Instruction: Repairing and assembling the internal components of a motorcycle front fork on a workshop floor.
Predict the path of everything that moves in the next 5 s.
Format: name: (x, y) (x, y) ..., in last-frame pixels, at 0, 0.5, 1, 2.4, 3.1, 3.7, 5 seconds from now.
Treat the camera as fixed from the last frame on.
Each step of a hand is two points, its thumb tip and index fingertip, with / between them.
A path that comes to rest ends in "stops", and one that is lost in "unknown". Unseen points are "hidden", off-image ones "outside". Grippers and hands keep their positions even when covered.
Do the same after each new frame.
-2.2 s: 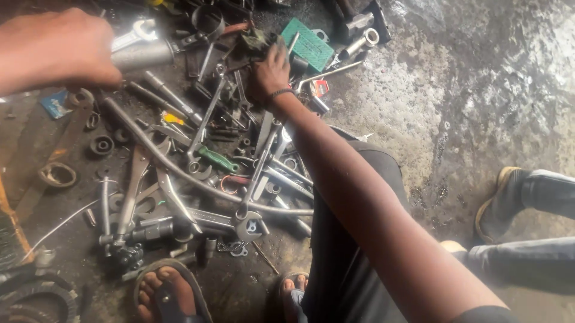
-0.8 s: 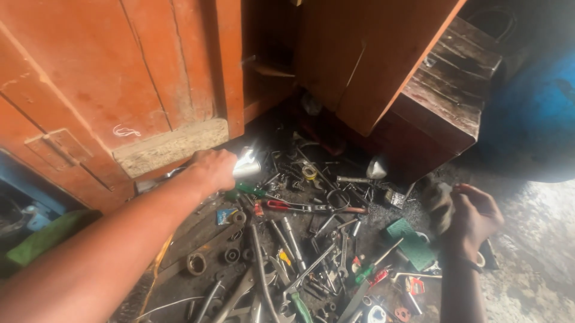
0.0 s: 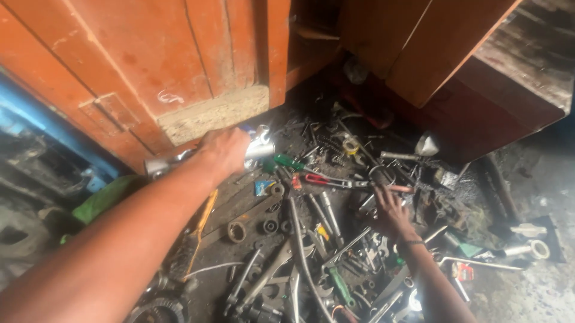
steel pipe bunched with spanners: (211, 158) (207, 161) (267, 187) (330, 226) (297, 231) (214, 206) (189, 205)
red-handled oil filter wrench: (341, 182) (354, 194) (412, 193) (424, 192) (424, 192) (424, 192) (410, 216)
left hand: (232, 163)/(231, 156) (227, 169)/(230, 157) (287, 198)/(285, 198) (309, 208)/(317, 185) (318, 209)/(303, 201) (249, 198)/(238, 190) (212, 202)/(202, 191)
right hand: (359, 214)/(374, 181) (376, 214)/(385, 207) (430, 200)/(436, 188) (366, 186)/(326, 201) (349, 181)/(297, 202) (376, 204)/(379, 205) (364, 215)/(377, 205)

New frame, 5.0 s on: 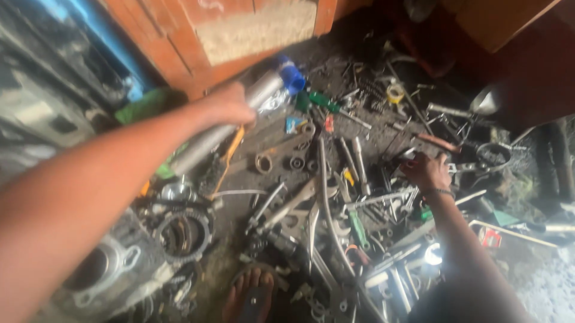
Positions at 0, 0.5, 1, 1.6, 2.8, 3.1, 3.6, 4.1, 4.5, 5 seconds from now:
steel pipe bunched with spanners: (226, 124) (230, 123) (217, 149) (185, 218) (354, 109) (320, 122) (276, 92) (285, 104) (256, 94) (273, 97)
red-handled oil filter wrench: (456, 166) (470, 188) (465, 201) stops
short steel socket extension: (268, 205) (268, 205) (268, 205) (267, 202) (433, 112) (370, 118) (333, 73) (411, 48) (534, 79) (560, 81)
left hand: (249, 124)/(239, 113) (250, 136)/(244, 123) (234, 164)/(230, 147) (212, 223)/(203, 206) (405, 90)/(395, 94) (362, 105)/(358, 102) (317, 70)/(312, 69) (320, 76)/(315, 74) (282, 60)/(282, 58) (297, 70)/(293, 65)
right hand: (399, 166)/(414, 159) (419, 195)/(433, 200) (319, 190)/(320, 173) (279, 180)/(279, 177) (458, 115)/(446, 116) (395, 109)/(383, 118) (359, 58)/(349, 68) (458, 49)/(438, 55) (559, 85)/(538, 68) outside

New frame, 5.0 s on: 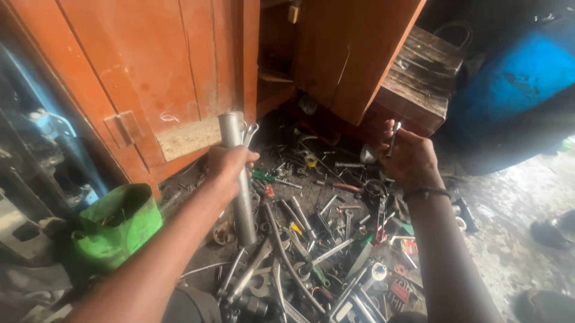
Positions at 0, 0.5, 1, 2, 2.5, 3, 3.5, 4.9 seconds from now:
steel pipe bunched with spanners: (239, 178) (244, 175) (273, 162) (292, 180) (291, 186) (294, 186) (313, 186) (327, 180)
short steel socket extension: (394, 137) (415, 152) (356, 171) (427, 177) (428, 166) (399, 171) (354, 156) (346, 187)
left hand: (253, 156)/(249, 154) (260, 157)/(256, 150) (287, 151)/(284, 145) (304, 162)/(300, 158) (305, 169)/(299, 167) (307, 160)/(302, 159) (327, 154)/(319, 162) (345, 164)/(340, 163)
right hand: (400, 129)/(394, 124) (425, 137)/(418, 133) (348, 157)/(340, 165) (422, 165)/(415, 169) (429, 161)/(420, 162) (405, 181)/(387, 168) (350, 178)/(341, 173) (412, 245)/(409, 237)

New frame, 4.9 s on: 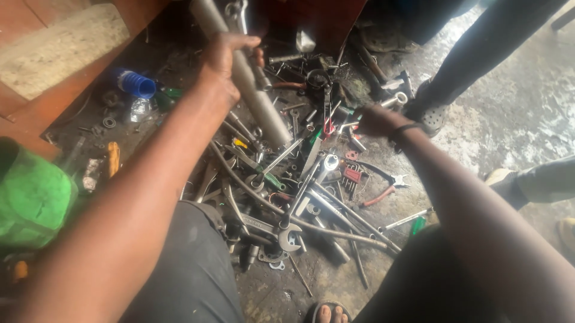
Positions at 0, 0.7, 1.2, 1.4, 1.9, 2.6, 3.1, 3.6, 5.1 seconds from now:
steel pipe bunched with spanners: (243, 72) (264, 127) (292, 122) (292, 120) (229, 126) (95, 97) (140, 88) (122, 89) (25, 114)
short steel socket extension: (259, 72) (281, 126) hidden hidden hidden hidden hidden hidden hidden
chrome ratchet wrench: (319, 179) (317, 170) (386, 78) (392, 72) (233, 123) (93, 80) (140, 66) (129, 71) (20, 109)
left hand: (258, 43)/(253, 44) (278, 97)/(267, 95) (313, 96)/(308, 96) (312, 80)/(299, 88) (229, 77)/(226, 81) (83, 40)/(73, 42) (128, 39)/(119, 44) (117, 44)/(106, 46) (29, 75)/(23, 71)
right hand: (357, 128)/(354, 121) (318, 176)/(304, 172) (382, 102)/(389, 105) (366, 65)/(368, 69) (255, 62)/(238, 54) (347, 21)/(318, 41) (416, 38)/(381, 54) (345, 131)/(345, 122) (343, 118)/(336, 109)

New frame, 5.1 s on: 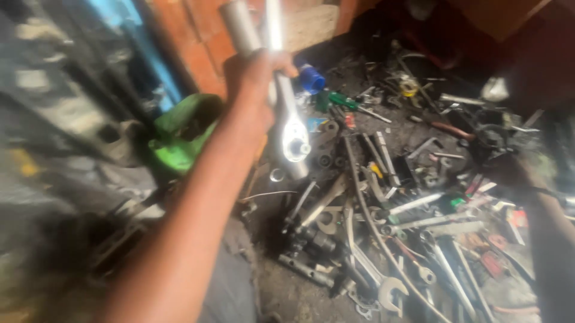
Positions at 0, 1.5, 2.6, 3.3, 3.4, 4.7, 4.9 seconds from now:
steel pipe bunched with spanners: (266, 90) (325, 98) (368, 163) (365, 187) (367, 183) (343, 222) (326, 247)
chrome ratchet wrench: (286, 94) (342, 106) (380, 166) (380, 207) (380, 203) (353, 246) (333, 263)
long chrome socket extension: (386, 157) (386, 157) (419, 136) (409, 154) (406, 153) (390, 193) (381, 179)
left hand: (286, 64)/(280, 58) (353, 74)/(340, 59) (407, 147)/(405, 145) (397, 169)/(398, 172) (393, 181)/(395, 177) (378, 222)/(376, 214) (360, 244)/(361, 238)
right hand: (486, 181)/(480, 168) (380, 171)/(387, 157) (405, 149)/(404, 137) (407, 154)/(410, 141) (404, 170)/(414, 134) (454, 108)/(438, 112) (499, 113)/(496, 107)

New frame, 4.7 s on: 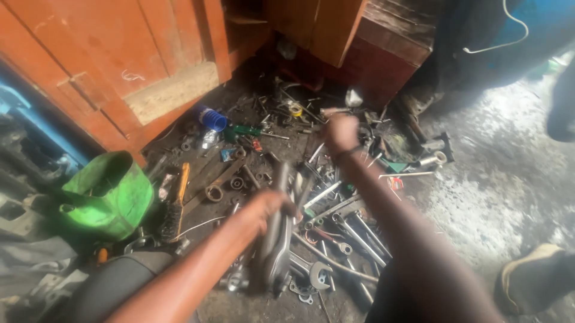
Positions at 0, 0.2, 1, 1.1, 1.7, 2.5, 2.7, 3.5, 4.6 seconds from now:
steel pipe bunched with spanners: (272, 224) (267, 251) (242, 187) (249, 184) (274, 187) (288, 195) (296, 190) (290, 187) (262, 151)
greasy dark rag: (396, 146) (396, 146) (396, 146) (396, 146) (402, 150) (367, 168) (316, 182) (333, 176) hidden
red-handled oil filter wrench: (371, 144) (371, 144) (371, 144) (371, 144) (371, 144) (334, 163) (263, 161) (264, 153) hidden
chrome ratchet wrench: (285, 240) (276, 263) (259, 186) (265, 185) (291, 188) (305, 199) (313, 195) (308, 190) (285, 160)
long chrome socket extension: (305, 190) (295, 181) (251, 144) (257, 143) (281, 141) (303, 151) (311, 151) (306, 148) (276, 103)
flat green plastic case: (395, 166) (395, 166) (395, 166) (395, 166) (395, 166) (395, 166) (395, 166) (386, 134) (371, 151)
left hand: (297, 214)/(296, 209) (293, 238)/(293, 233) (256, 154)/(257, 154) (261, 153)/(260, 149) (289, 159)/(282, 156) (310, 172)/(300, 166) (316, 169)/(307, 164) (312, 168)/(301, 164) (282, 126)/(277, 119)
right hand: (331, 115)/(322, 121) (362, 112)/(359, 108) (339, 168)/(328, 162) (341, 167)/(329, 160) (388, 163)/(396, 153) (330, 171)/(326, 167) (292, 186)/(286, 179) (372, 153)/(367, 146) (360, 208)/(378, 215)

